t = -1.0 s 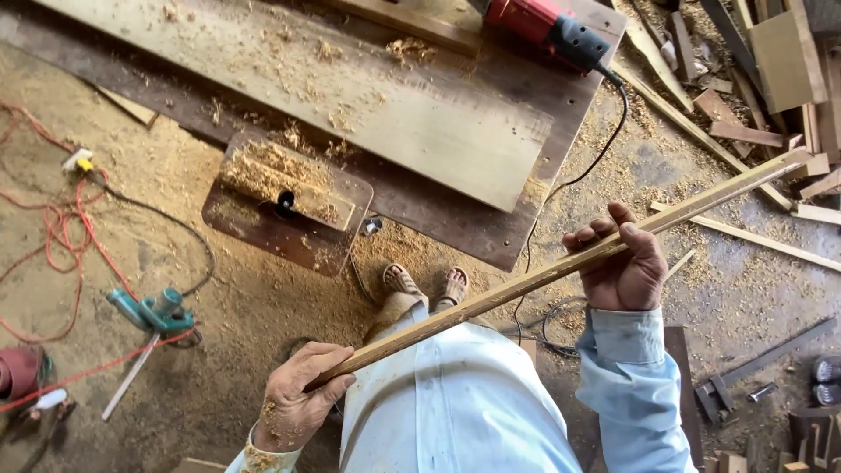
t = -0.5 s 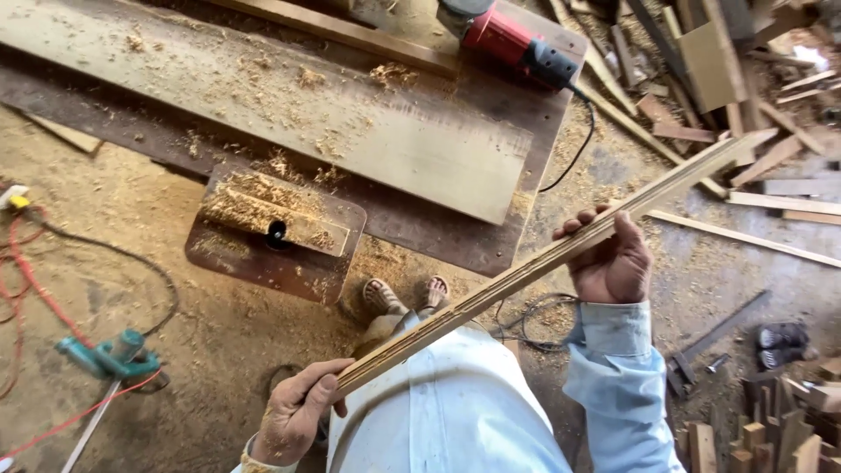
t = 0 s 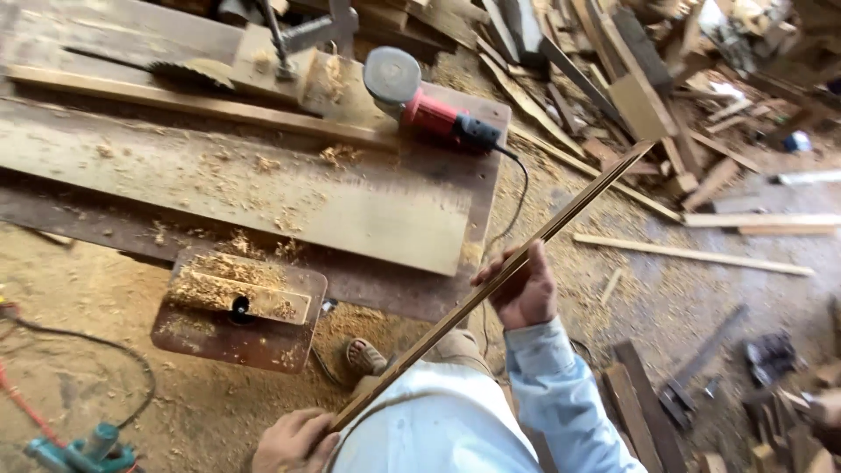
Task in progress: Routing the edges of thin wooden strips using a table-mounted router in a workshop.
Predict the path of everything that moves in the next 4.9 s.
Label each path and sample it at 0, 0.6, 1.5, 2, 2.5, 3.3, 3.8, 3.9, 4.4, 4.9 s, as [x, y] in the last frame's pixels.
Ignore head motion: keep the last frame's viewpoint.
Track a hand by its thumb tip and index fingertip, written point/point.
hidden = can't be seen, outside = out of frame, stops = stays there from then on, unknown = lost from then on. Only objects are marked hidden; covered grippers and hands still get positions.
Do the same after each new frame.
long thin wooden strip: [493, 282] [389, 254] [431, 218] [432, 217] [432, 217] [432, 217] [432, 217] [432, 217] [487, 221] [483, 225]
red angle grinder with sanding disc: [431, 114] [431, 114] [517, 128] [609, 160] [652, 201] [614, 211] [624, 198] [630, 200] [624, 244] [598, 270]
left hand: [340, 436]/[335, 413] [408, 377]/[389, 363] [434, 326]/[419, 322] [525, 264]/[504, 248] [641, 284]/[637, 253] [559, 270]/[525, 241] [398, 305]/[395, 300] [384, 320]/[379, 299] [426, 365]/[413, 349] [437, 372]/[426, 360]
right hand: [537, 241]/[507, 252] [484, 180]/[479, 169] [498, 155]/[504, 139] [589, 177]/[595, 166] [688, 169]/[647, 173] [623, 193]/[618, 179] [614, 193]/[625, 177] [615, 201]/[620, 188] [605, 246]/[611, 237] [584, 289]/[587, 281]

